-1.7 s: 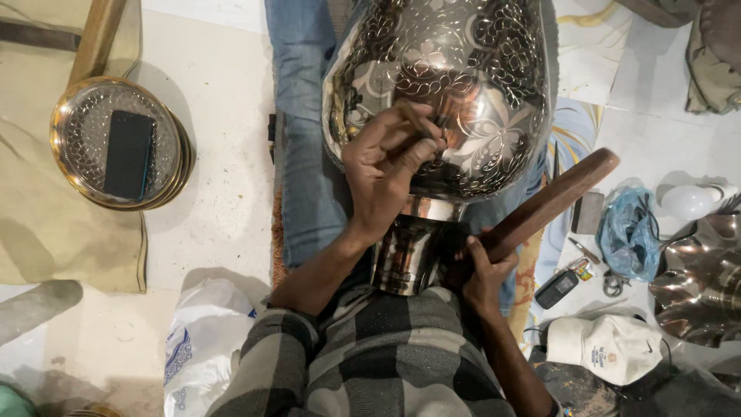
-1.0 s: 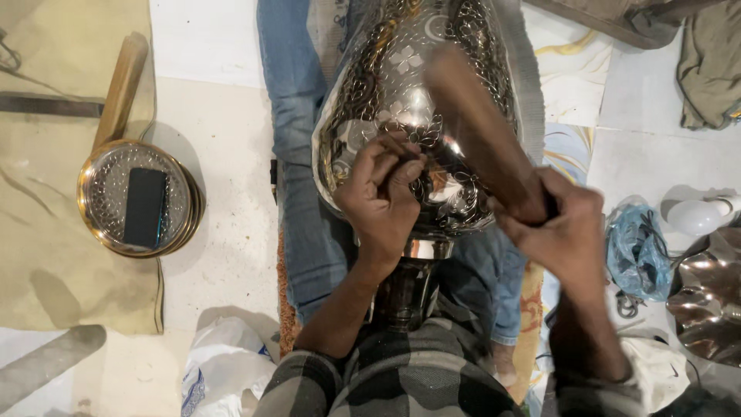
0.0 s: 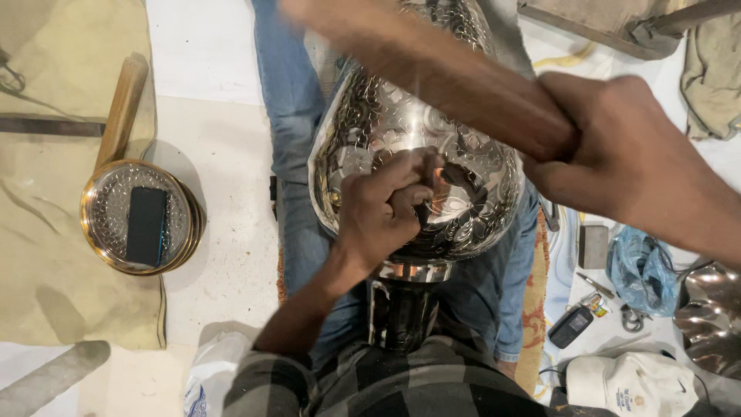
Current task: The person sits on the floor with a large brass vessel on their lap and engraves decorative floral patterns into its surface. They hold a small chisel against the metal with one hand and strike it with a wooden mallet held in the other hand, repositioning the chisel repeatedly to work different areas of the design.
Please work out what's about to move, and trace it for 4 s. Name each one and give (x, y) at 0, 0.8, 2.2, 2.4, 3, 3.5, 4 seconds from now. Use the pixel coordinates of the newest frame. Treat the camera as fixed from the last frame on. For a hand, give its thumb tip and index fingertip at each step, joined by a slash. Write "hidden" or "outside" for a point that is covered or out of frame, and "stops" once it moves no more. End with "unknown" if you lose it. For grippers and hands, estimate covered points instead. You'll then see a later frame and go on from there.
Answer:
dark wooden mallet stick: (463, 83) (625, 286) (526, 193) (506, 173) (540, 69) (461, 121) (561, 160)
small metal chisel: (430, 174) (471, 227) (456, 196) (452, 193) (409, 164) (431, 161) (456, 184)
left hand: (413, 188)/(434, 166) (442, 211)/(490, 229) (443, 202)/(474, 192) (434, 194)/(460, 179) (398, 178)/(399, 140) (412, 173)/(435, 145) (422, 197)/(460, 174)
right hand: (553, 177)/(558, 146) (510, 277)/(526, 281) (554, 247)/(570, 242) (549, 238)/(563, 227) (548, 147)/(562, 109) (538, 166)/(547, 135) (539, 221)/(550, 208)

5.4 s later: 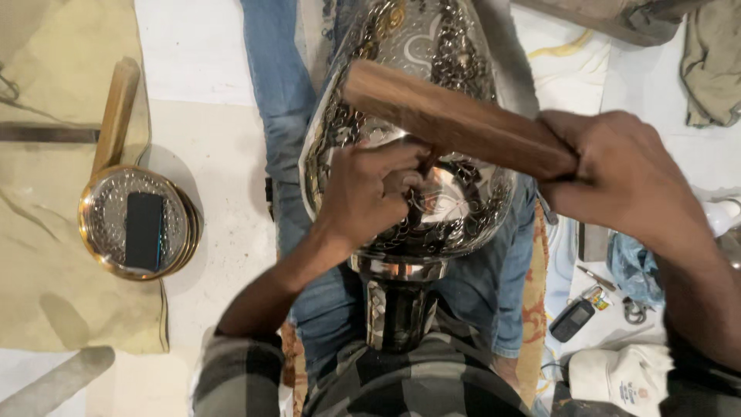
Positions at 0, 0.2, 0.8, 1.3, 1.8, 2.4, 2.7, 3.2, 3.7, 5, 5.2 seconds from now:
dark wooden mallet stick: (475, 127) (446, 117) (576, 222) (525, 263) (531, 289) (539, 146) (508, 94) (497, 104) (567, 211) (579, 378) (562, 297)
small metal chisel: (427, 163) (424, 163) (473, 198) (484, 243) (488, 249) (419, 183) (415, 183) (440, 190) (478, 219) (469, 263) (492, 203)
left hand: (399, 179)/(441, 145) (399, 179)/(431, 140) (433, 202)/(493, 190) (456, 217)/(491, 236) (465, 223)/(486, 240) (406, 196)/(421, 167) (403, 193)/(413, 170) (415, 202)/(450, 177) (439, 201)/(500, 214) (450, 234)/(459, 260) (464, 203)/(491, 220)
right hand: (539, 182)/(544, 156) (526, 167)/(529, 133) (502, 264)/(514, 255) (476, 298)/(487, 292) (503, 280)/(521, 288) (518, 224)/(532, 200) (507, 172)/(518, 144) (540, 202)/(551, 173) (527, 265)/(545, 261) (508, 286)/(505, 295) (483, 286)/(492, 289)

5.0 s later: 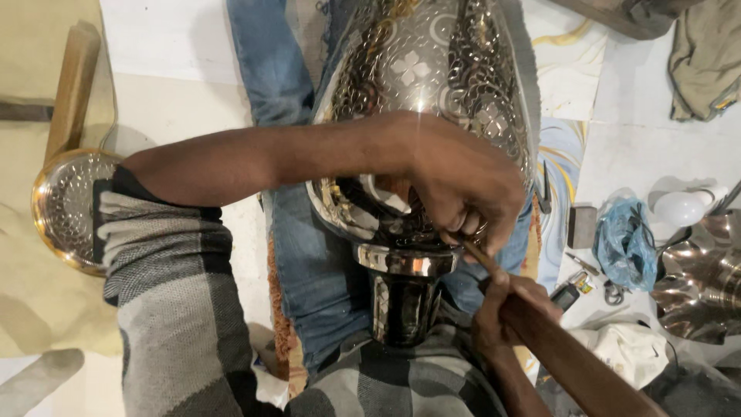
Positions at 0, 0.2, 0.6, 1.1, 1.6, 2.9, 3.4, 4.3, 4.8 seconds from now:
dark wooden mallet stick: (567, 359) (558, 284) (510, 151) (433, 165) (435, 117) (521, 245) (465, 139) (418, 163) (494, 97)
small metal chisel: (478, 255) (508, 195) (405, 186) (420, 185) (434, 184) (499, 196) (416, 189) (423, 176) (428, 168)
left hand: (459, 226)/(468, 252) (477, 194)/(507, 212) (413, 200)/(411, 171) (389, 196)/(398, 170) (403, 196)/(432, 165) (470, 191)/(520, 193) (405, 196)/(412, 165) (399, 203)/(415, 194) (421, 183)/(429, 150)
right hand: (500, 273)/(497, 282) (480, 275)/(489, 277) (495, 220)/(514, 203) (513, 192)/(509, 147) (530, 183)/(538, 157) (476, 277)/(490, 273) (506, 210)/(521, 187) (524, 194)/(531, 167) (494, 189)/(503, 168)

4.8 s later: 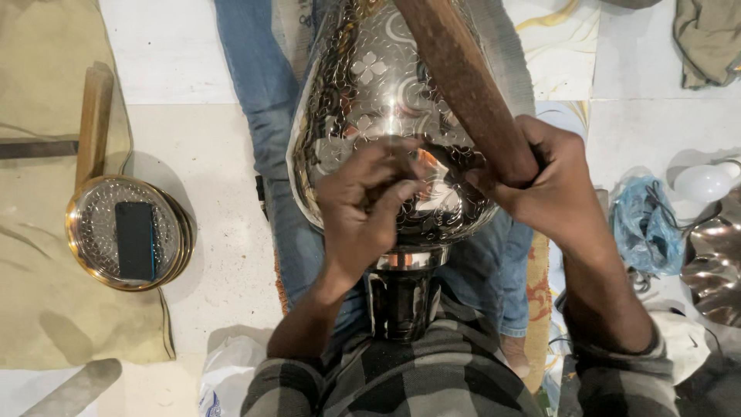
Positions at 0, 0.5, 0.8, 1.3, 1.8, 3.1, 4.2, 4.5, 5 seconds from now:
dark wooden mallet stick: (469, 87) (528, 68) (447, 150) (606, 204) (505, 213) (559, 92) (564, 93) (513, 157) (533, 187)
small metal chisel: (405, 163) (414, 167) (433, 182) (465, 206) (465, 201) (440, 179) (428, 168) (431, 172) (370, 213)
left hand: (402, 179)/(403, 146) (398, 178)/(417, 147) (397, 198)/(432, 158) (426, 196)/(479, 194) (429, 183)/(488, 193) (399, 200)/(437, 166) (401, 188)/(429, 139) (403, 178)/(440, 150) (391, 217)/(371, 195)
right hand: (480, 179)/(486, 157) (522, 159)/(533, 135) (516, 179)/(523, 149) (509, 247)/(521, 234) (470, 264)/(484, 255) (558, 195)/(574, 181) (553, 188)/(559, 164) (556, 216)/(565, 197) (491, 243)/(504, 230)

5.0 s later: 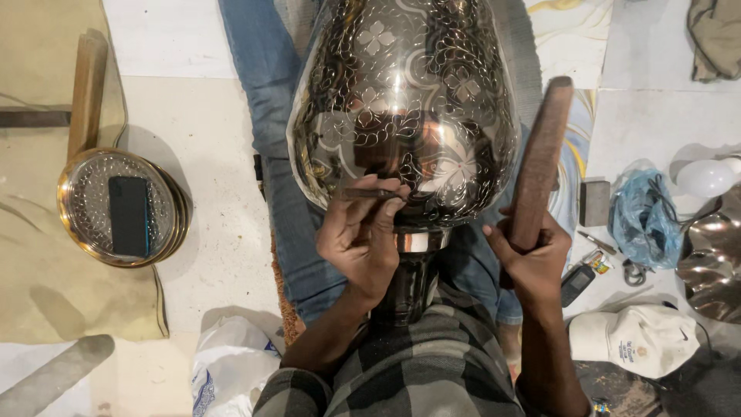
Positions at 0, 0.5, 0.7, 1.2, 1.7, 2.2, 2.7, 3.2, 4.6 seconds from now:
dark wooden mallet stick: (536, 176) (434, 162) (381, 178) (390, 205) (479, 190) (399, 167) (483, 176) (531, 229) (508, 115)
small metal chisel: (370, 193) hidden hidden hidden hidden hidden hidden hidden (421, 174)
left hand: (391, 199)/(373, 175) (387, 192)/(382, 179) (382, 200)/(378, 186) (390, 205)/(388, 206) (395, 211)/(392, 206) (386, 199)/(397, 187) (402, 191)/(432, 175) (429, 244)/(478, 209) (393, 179)/(420, 158)
right hand: (490, 231)/(504, 218) (511, 213)/(511, 168) (509, 207)/(493, 154) (485, 203)/(498, 158) (476, 196)/(487, 168) (524, 203)/(532, 171) (549, 231)/(563, 200) (505, 267)/(523, 267) (602, 209)/(611, 172)

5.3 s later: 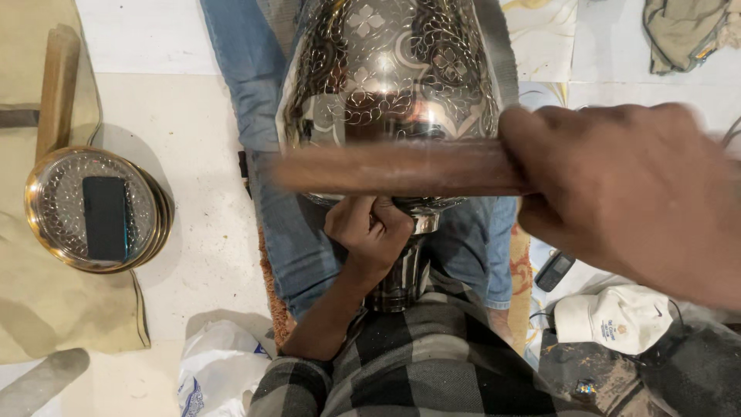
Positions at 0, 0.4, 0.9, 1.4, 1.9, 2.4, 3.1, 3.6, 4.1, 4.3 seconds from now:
dark wooden mallet stick: (434, 168) (384, 156) (377, 159) (459, 197) (603, 267) (480, 239) (475, 141) (442, 157) (414, 163) (433, 190)
small metal chisel: hidden hidden hidden hidden (459, 211) (472, 209) (410, 169) hidden hidden hidden
left hand: (375, 188)/(384, 172) (378, 196)/(383, 183) (379, 197)/(394, 175) (395, 199)/(421, 180) (432, 208)/(465, 208) (437, 185)/(472, 197) (381, 176)/(415, 144) (388, 191)/(414, 166) (384, 202)/(392, 194) (384, 199)/(391, 185)
right hand: (516, 192)/(532, 156) (512, 196)/(507, 162) (514, 188)/(513, 168) (528, 237)/(537, 204) (493, 247)/(506, 245) (447, 245)/(457, 244) (492, 220)/(507, 198) (550, 213)/(560, 182) (538, 228)/(536, 184) (541, 209)/(544, 185)

